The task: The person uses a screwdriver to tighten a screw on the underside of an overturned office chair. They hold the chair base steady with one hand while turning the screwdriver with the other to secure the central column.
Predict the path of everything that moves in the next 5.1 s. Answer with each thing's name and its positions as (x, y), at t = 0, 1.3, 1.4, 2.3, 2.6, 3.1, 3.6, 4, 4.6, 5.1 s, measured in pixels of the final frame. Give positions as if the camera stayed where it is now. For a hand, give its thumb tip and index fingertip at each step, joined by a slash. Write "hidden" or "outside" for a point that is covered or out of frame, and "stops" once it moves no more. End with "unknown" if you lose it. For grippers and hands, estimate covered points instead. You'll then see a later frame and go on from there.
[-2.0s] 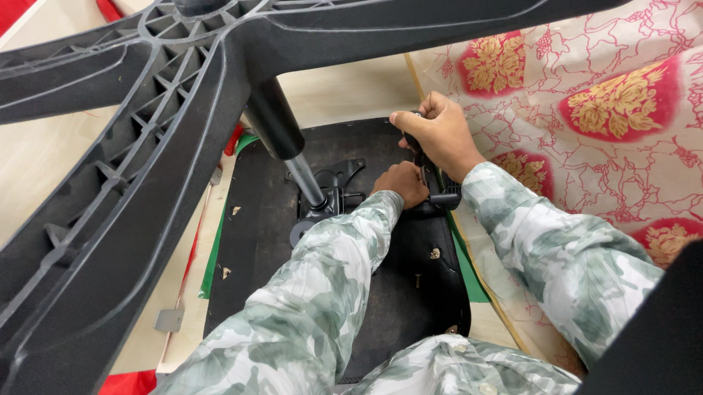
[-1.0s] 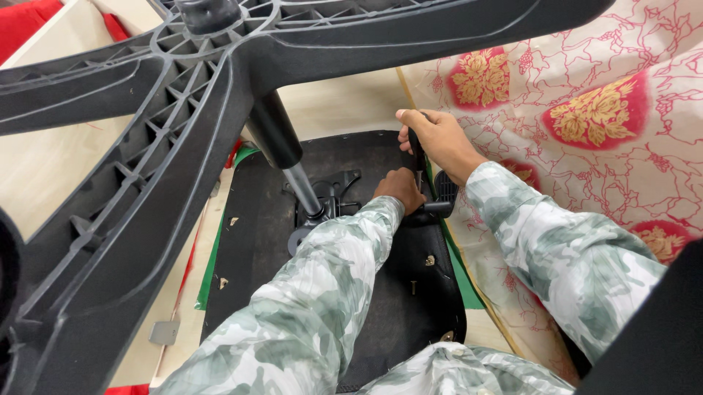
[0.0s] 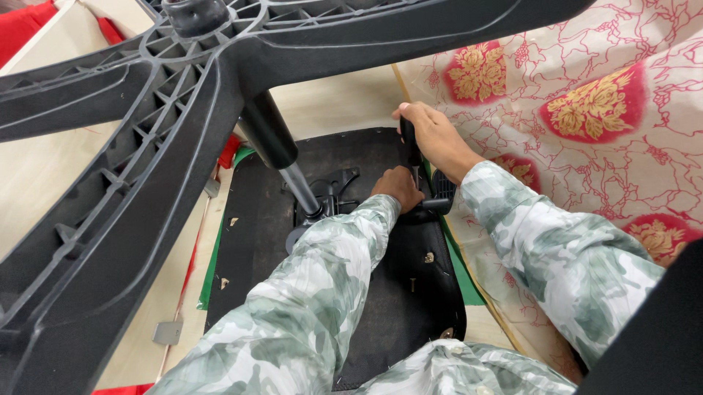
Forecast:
black-handled screwdriver: (411, 146) (416, 146) (417, 147) (421, 148) (419, 147) (416, 145) (417, 144) (425, 144) (421, 137) (418, 147)
left hand: (421, 197)/(412, 187) (422, 196)/(413, 190) (422, 197)/(411, 188) (425, 194)/(416, 187) (421, 191)/(415, 185) (414, 191)/(414, 184) (416, 190)/(412, 186) (425, 189)/(415, 185) (421, 183)/(421, 179) (423, 181)/(418, 183)
right hand: (407, 106)/(395, 122) (411, 108)/(410, 122) (408, 112)/(413, 123) (408, 106)/(408, 131) (415, 98)/(410, 128) (417, 103)/(408, 123) (414, 106)/(415, 120) (415, 110)/(405, 122) (418, 94)/(408, 118) (407, 110)/(403, 125)

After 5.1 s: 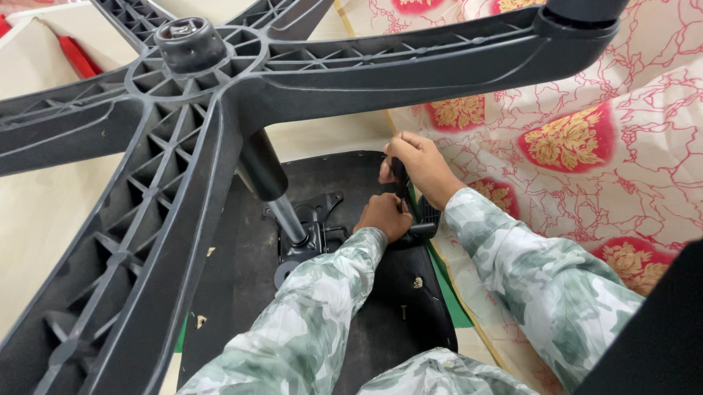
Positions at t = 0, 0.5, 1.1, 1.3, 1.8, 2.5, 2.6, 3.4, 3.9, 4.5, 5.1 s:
right hand: (389, 144)/(386, 158) (405, 128)/(392, 144) (385, 151)/(396, 161) (402, 142)/(388, 155) (419, 130)/(400, 152) (397, 148)/(399, 158) (391, 143)/(392, 151) (395, 146)/(404, 151) (406, 120)/(404, 147) (396, 141)/(399, 152) (391, 135)/(390, 163)

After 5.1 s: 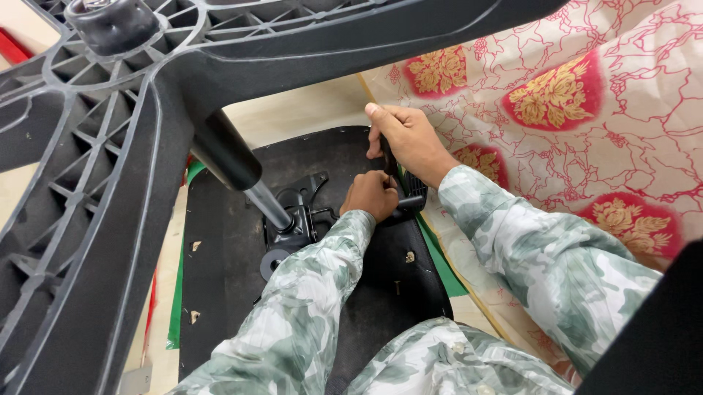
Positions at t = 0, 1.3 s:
black-handled screwdriver: (389, 156) (404, 154)
right hand: (371, 109)/(373, 140) (403, 114)/(386, 129)

